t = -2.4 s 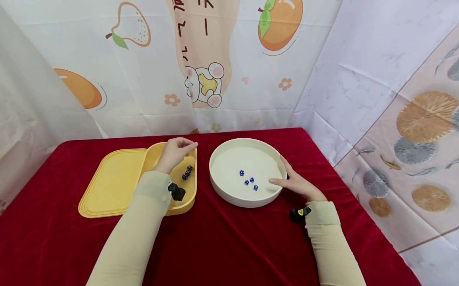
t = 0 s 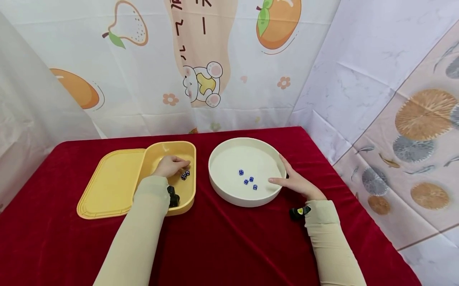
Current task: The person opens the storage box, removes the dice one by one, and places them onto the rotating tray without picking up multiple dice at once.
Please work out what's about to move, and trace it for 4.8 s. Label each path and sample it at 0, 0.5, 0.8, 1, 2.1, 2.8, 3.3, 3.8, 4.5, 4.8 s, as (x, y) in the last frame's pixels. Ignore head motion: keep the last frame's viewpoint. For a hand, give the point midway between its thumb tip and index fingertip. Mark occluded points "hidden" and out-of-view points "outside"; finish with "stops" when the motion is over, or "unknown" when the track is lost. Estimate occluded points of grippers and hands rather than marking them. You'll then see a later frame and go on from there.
blue die with white pips: hidden hidden (184, 156) (186, 152) (197, 133) (217, 133) (227, 142) (237, 158) (245, 173) (245, 175)
left hand: (186, 165) (183, 161) (183, 158) (185, 155) (198, 135) (219, 133) (229, 143) (239, 161) (246, 177) (246, 178)

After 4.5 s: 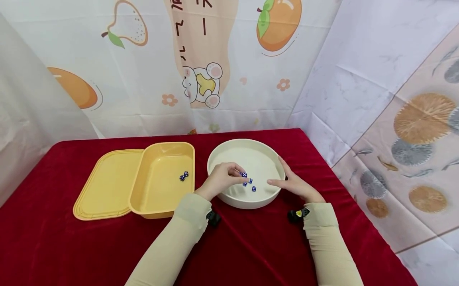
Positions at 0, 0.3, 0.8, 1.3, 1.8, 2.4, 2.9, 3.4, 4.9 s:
blue die with white pips: (244, 175) (244, 176) (246, 181) (246, 183) (246, 186) stops
left hand: (245, 179) (245, 180) (247, 185) (247, 188) (246, 190) (248, 179) (246, 159) (233, 142) (184, 162)

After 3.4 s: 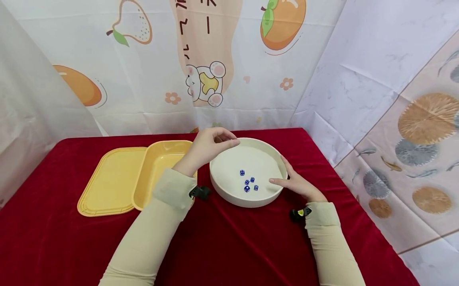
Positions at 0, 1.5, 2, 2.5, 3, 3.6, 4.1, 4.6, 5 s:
blue die with white pips: (189, 172) (189, 172) (189, 172) (189, 172) (189, 171) (189, 171) (190, 171) (190, 167) (189, 155)
left hand: (236, 141) (186, 160) (188, 169) (188, 172) (188, 175) (189, 174) (189, 175) (189, 171) (188, 158)

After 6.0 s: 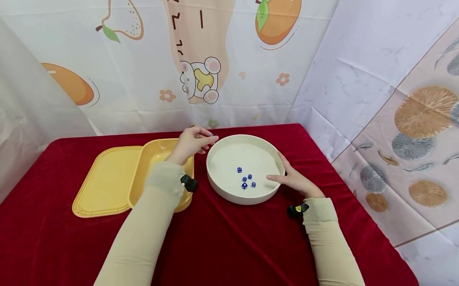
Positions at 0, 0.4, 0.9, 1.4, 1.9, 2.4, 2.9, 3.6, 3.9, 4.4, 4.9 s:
blue die with white pips: (209, 139) (222, 138) (230, 143) (237, 149) (242, 154) (245, 159) (246, 162) (246, 164) (246, 165) (246, 170) (246, 170)
left hand: (212, 137) (221, 139) (229, 144) (236, 150) (242, 155) (244, 161) (245, 164) (246, 166) (245, 167) (246, 167) (248, 162)

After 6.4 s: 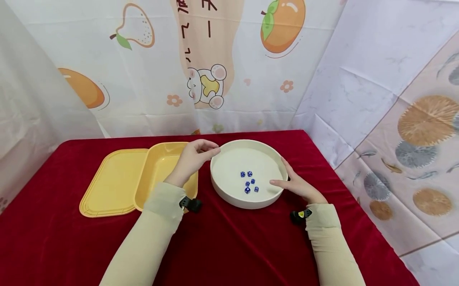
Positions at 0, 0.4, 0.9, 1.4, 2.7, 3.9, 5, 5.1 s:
left hand: (217, 149) (200, 146) (187, 149) (184, 159) (185, 178) (186, 173) (190, 156) (191, 153)

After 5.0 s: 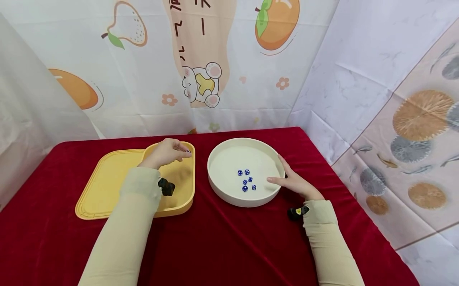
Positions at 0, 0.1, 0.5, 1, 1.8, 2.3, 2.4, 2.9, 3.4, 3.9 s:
blue die with white pips: hidden hidden (199, 141) (214, 143) (236, 159) (247, 165) (249, 166) (252, 168) (256, 171) (257, 173)
left hand: (187, 155) (187, 153) (198, 144) (213, 145) (235, 160) (246, 168) (248, 169) (251, 170) (255, 173) (255, 177)

